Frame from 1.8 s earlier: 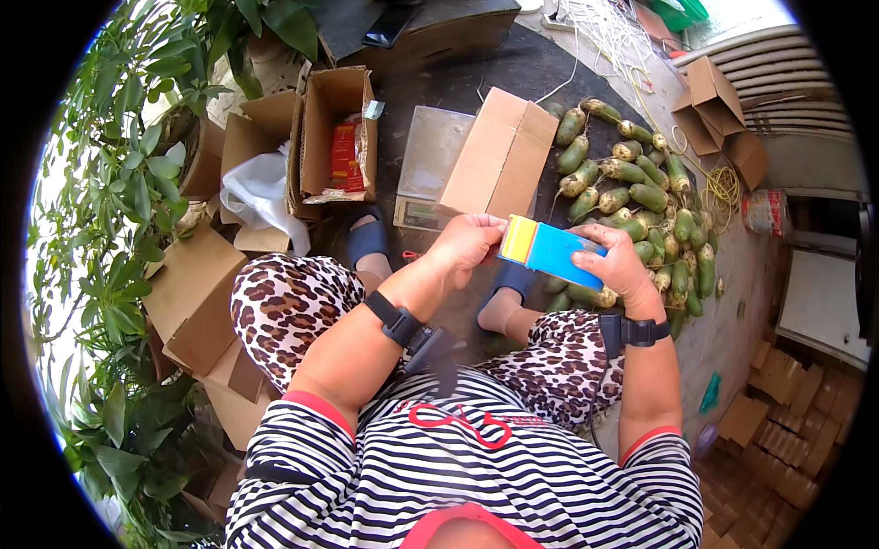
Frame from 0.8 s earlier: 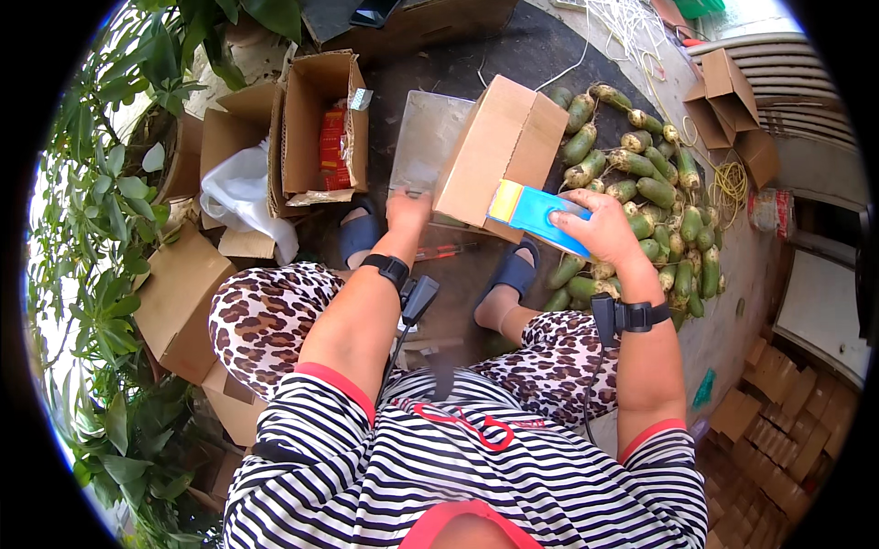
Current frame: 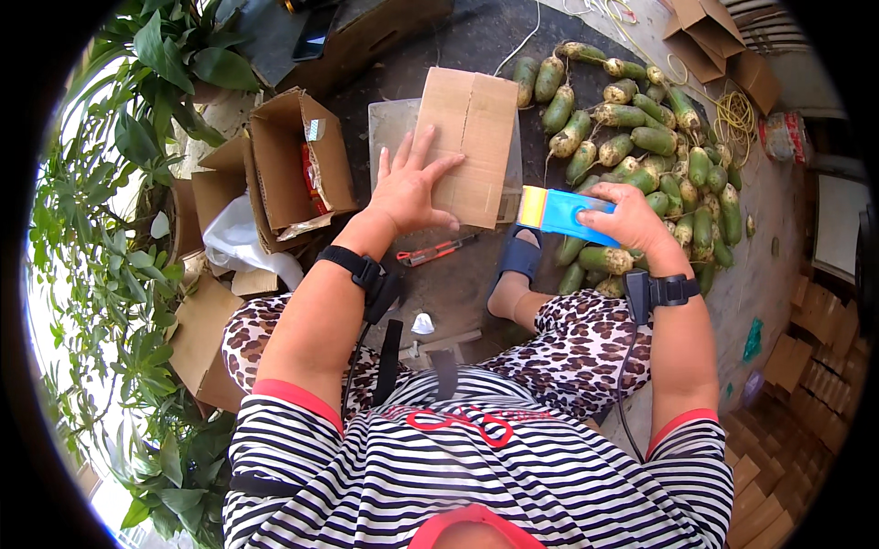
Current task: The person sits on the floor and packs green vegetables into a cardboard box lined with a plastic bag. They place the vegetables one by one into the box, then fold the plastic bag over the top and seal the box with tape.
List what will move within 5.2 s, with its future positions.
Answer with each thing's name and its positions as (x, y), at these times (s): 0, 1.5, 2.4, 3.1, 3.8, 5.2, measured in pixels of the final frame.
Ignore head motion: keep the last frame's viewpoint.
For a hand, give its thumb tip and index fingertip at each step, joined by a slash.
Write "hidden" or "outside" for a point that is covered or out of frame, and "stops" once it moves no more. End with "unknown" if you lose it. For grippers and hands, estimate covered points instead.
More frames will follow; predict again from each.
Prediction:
blue and yellow tape dispenser: (567, 214) (563, 166) (500, 267) (446, 149) (406, 146) (589, 147)
closed, taped cardboard box: (464, 145) (459, 151) (453, 152) (453, 152) (453, 152) (480, 168)
left hand: (449, 230)/(460, 157) (421, 190)/(428, 187) (451, 197)/(489, 221) (355, 162)/(366, 169) (428, 169)/(428, 175) (426, 173)/(404, 136)
right hand: (578, 217)/(578, 197) (547, 160)/(549, 145) (563, 253)/(551, 216) (520, 159)/(527, 134) (479, 156)/(498, 132) (619, 174)/(617, 152)

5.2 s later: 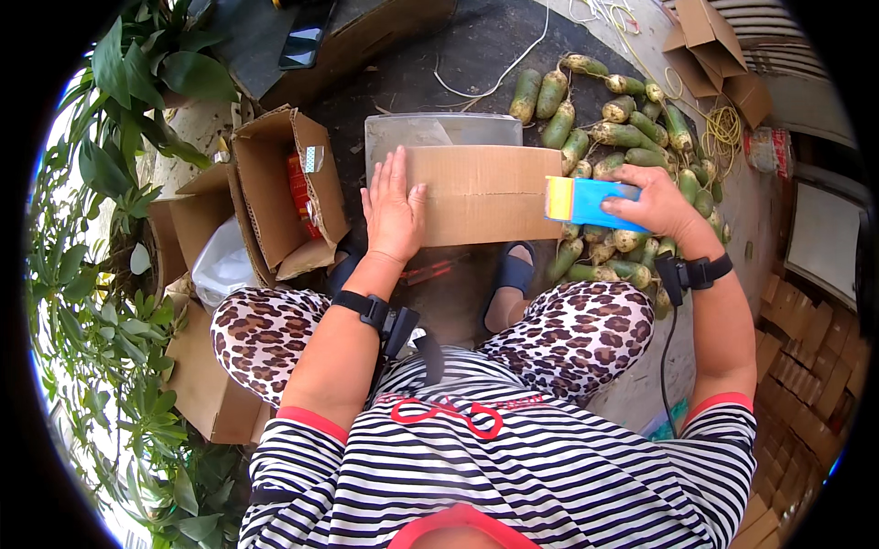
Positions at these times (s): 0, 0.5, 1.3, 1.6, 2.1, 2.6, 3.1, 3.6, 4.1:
blue and yellow tape dispenser: (592, 202) (607, 196) (638, 215) (583, 199) (564, 197) (508, 268) (474, 280) stops
closed, taped cardboard box: (481, 195) (505, 197) (551, 208) (569, 207) (563, 205) (579, 209) (584, 208) (586, 207) (531, 204)
left hand: (422, 189)/(400, 151) (424, 188)/(411, 149) (544, 217)/(550, 162) (542, 217)/(553, 163) (542, 214)/(552, 161) (554, 208)/(559, 173) (534, 197)/(554, 171) (528, 198)/(549, 170) (482, 242)/(472, 190)
right hand: (607, 209)/(606, 183) (618, 201)/(618, 177) (646, 219)/(643, 198) (589, 201)/(591, 193) (535, 200)/(531, 198) (527, 279)/(509, 266) (493, 286)/(490, 281) (512, 163)/(527, 142) (518, 183)/(527, 164)

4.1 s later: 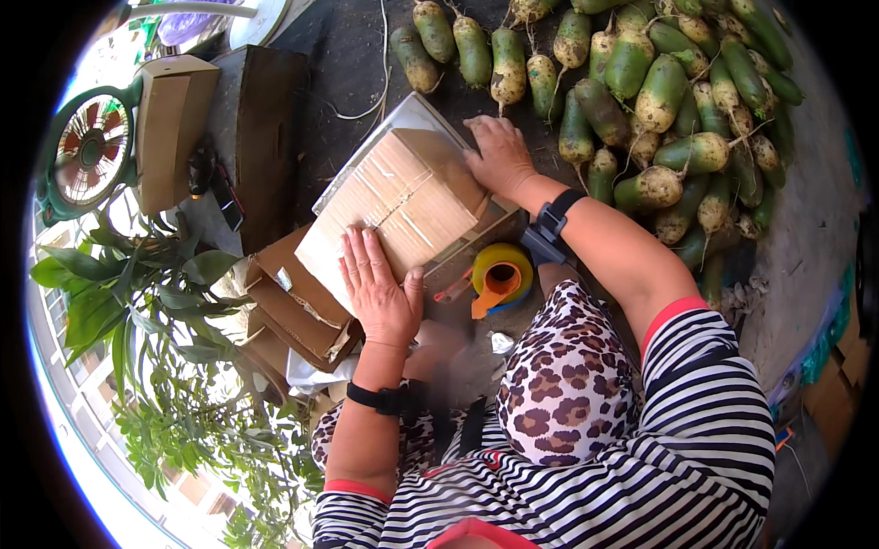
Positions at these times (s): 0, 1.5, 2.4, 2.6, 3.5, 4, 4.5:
closed, taped cardboard box: (390, 215) (745, 440) hidden hidden hidden hidden hidden
open empty cardboard box: (337, 443) (337, 443) (337, 443) (337, 443) (327, 516) (290, 294) (385, 190)
left hand: (419, 263)/(367, 229) (717, 508)/(749, 443) (519, 531)/(518, 519) (355, 472)/(339, 476) (361, 534)/(359, 533) (301, 402)/(289, 403) (337, 381)/(333, 382)
right hand: (467, 153)/(464, 125) (772, 445)/(769, 421) (704, 149)/(697, 101) (403, 260)/(364, 217) (401, 303)/(387, 260) (382, 273)/(398, 248) (437, 175)/(447, 126)

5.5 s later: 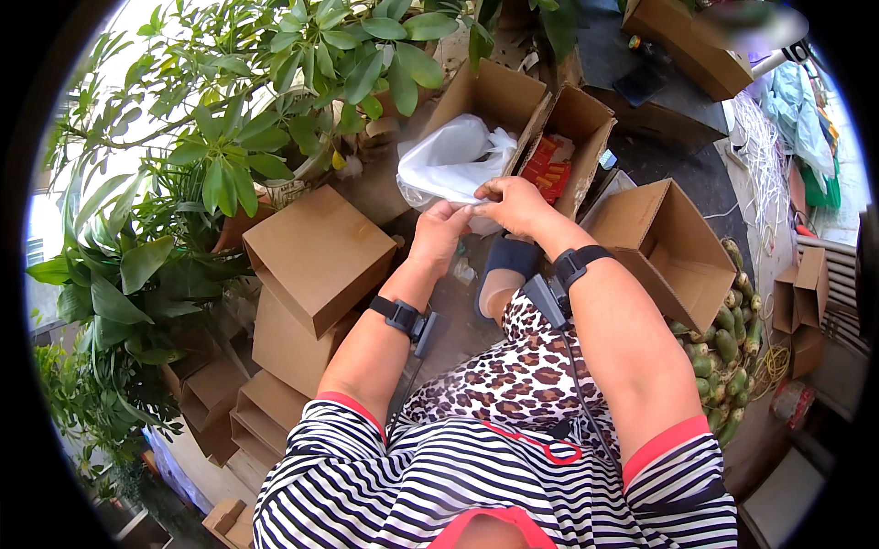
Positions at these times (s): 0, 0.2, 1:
left hand: (471, 208)/(472, 209) (468, 209)/(472, 208) (507, 194)/(508, 195)
right hand: (479, 207)/(480, 196) (489, 198)/(487, 194) (513, 182)/(512, 180)

